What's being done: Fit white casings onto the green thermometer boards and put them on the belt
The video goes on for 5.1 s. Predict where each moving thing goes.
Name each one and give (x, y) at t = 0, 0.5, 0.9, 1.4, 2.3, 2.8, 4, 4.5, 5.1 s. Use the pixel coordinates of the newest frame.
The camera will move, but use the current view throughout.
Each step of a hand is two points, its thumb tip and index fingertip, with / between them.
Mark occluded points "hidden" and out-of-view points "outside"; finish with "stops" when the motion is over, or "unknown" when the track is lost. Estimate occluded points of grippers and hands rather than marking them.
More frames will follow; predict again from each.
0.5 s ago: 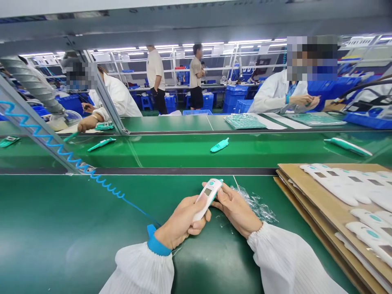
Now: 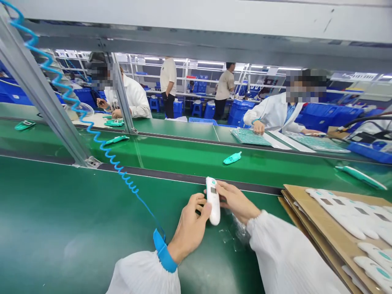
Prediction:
white and green thermometer: (213, 200) (201, 160) stops
green thermometer board: (232, 158) (243, 156) (239, 163) (245, 163) (254, 164) (250, 164) (204, 198) (196, 199) (204, 195)
left hand: (211, 202)/(209, 200) (206, 202)/(205, 199) (207, 205)/(206, 200) (209, 206)/(208, 201) (208, 208)/(208, 203) (209, 208)/(208, 202) (207, 202)/(210, 205) (214, 204)/(209, 202) (203, 195)/(210, 194)
right hand: (212, 182)/(207, 182) (223, 157)/(228, 155) (247, 166)/(246, 169) (239, 170)/(240, 167) (248, 173)/(252, 174) (260, 161)/(260, 163) (257, 202)/(259, 200) unknown

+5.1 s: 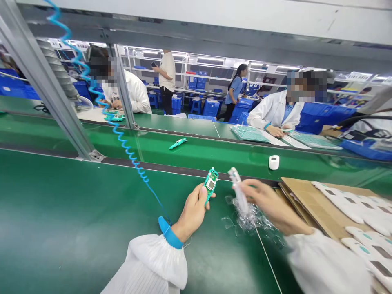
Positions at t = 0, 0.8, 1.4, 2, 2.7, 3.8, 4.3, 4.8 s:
green thermometer board: (210, 185) (225, 190) (226, 193) (232, 192) (229, 193) (248, 153) stops
white thermometer casing: (239, 191) (230, 200) (231, 197) (236, 196) (231, 195) (199, 146) stops
green thermometer board: (178, 144) (178, 144) (178, 144) (178, 144) (178, 144) hidden hidden (232, 149)
left hand: (207, 186)/(213, 186) (218, 198)/(218, 188) (221, 206)/(220, 196) (220, 205)/(221, 194) (224, 204)/(221, 205) (201, 189)/(201, 189) stops
right hand: (239, 183)/(238, 186) (227, 189)/(220, 183) (235, 184)/(223, 182) (238, 186)/(228, 187) (232, 189)/(220, 186) unknown

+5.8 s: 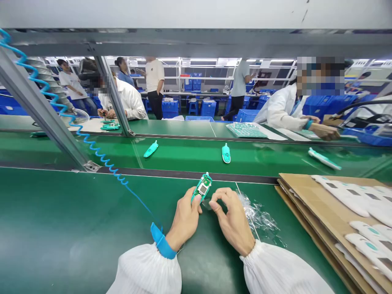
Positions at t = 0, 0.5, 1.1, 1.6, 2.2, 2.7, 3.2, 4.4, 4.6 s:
green thermometer board: (202, 189) (200, 185) (196, 185) (206, 188) (213, 194) (220, 195) (216, 196) hidden hidden
white thermometer casing: hidden hidden (286, 179) (210, 196) (216, 200) (220, 201) (215, 198) (224, 158) (229, 158)
green thermometer board: (151, 149) (151, 149) (151, 149) (151, 149) (151, 149) (151, 149) (151, 149) (151, 149) (205, 151)
left hand: (202, 193)/(204, 190) (199, 187)/(201, 191) (207, 191)/(204, 192) (205, 193)/(203, 184) (216, 207)/(213, 195) (217, 210)/(218, 194) (216, 202)/(215, 204) (198, 189)/(201, 192) (198, 191)/(201, 192)
right hand: (215, 197)/(215, 201) (275, 182)/(274, 181) (272, 168)/(282, 178) (214, 189)/(214, 187) (228, 185)/(217, 183) (232, 186)/(222, 189) (226, 188)/(215, 188) (220, 154)/(223, 155) (215, 152)/(222, 149)

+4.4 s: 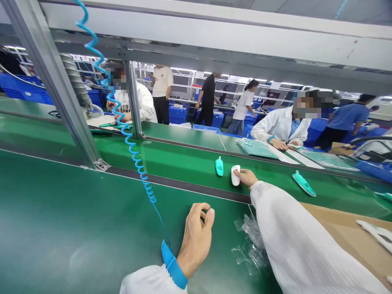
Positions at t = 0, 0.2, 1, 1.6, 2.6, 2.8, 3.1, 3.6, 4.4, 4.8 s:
white thermometer casing: (235, 175) (242, 176) (336, 201) stops
green thermometer board: (219, 167) (220, 166) (204, 220) (239, 220) (235, 218) (230, 215) (240, 221) (243, 229) (258, 227) (265, 232)
white thermometer casing: hidden hidden hidden hidden hidden hidden outside (349, 284) (241, 228) (248, 230)
left hand: (212, 207)/(212, 210) (211, 209)/(212, 210) (209, 207)/(211, 207) (220, 221)/(223, 219) (216, 220)/(216, 211) (214, 216)/(211, 207) (222, 217)/(216, 210) (231, 219)/(224, 221) (230, 229)/(230, 210) (232, 232)/(232, 216)
right hand: (232, 169)/(234, 171) (226, 166)/(232, 164) (213, 223)/(207, 224) (230, 224)/(229, 230) (255, 217)/(253, 222) (257, 230)/(253, 231) outside unknown

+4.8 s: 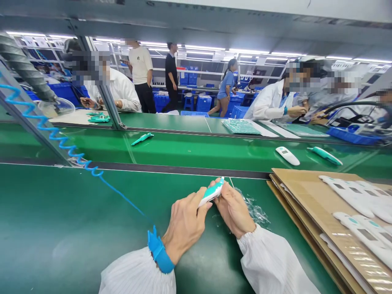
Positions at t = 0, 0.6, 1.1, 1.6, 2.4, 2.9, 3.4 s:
green thermometer board: (212, 189) (209, 193) (204, 186) hidden hidden hidden hidden
white thermometer casing: (213, 195) (208, 195) (208, 191) (212, 151) (236, 149) stops
left hand: (209, 202)/(211, 189) (212, 202)/(209, 200) (200, 189)/(202, 188) (188, 183)/(190, 184) (192, 188)/(192, 188) (190, 187)/(188, 186) (189, 188)/(188, 187)
right hand: (224, 182)/(215, 183) (218, 186)/(206, 183) (201, 199)/(195, 185) (213, 151)/(213, 153) (218, 203)/(215, 204) (230, 191)/(228, 189) (230, 191)/(226, 192)

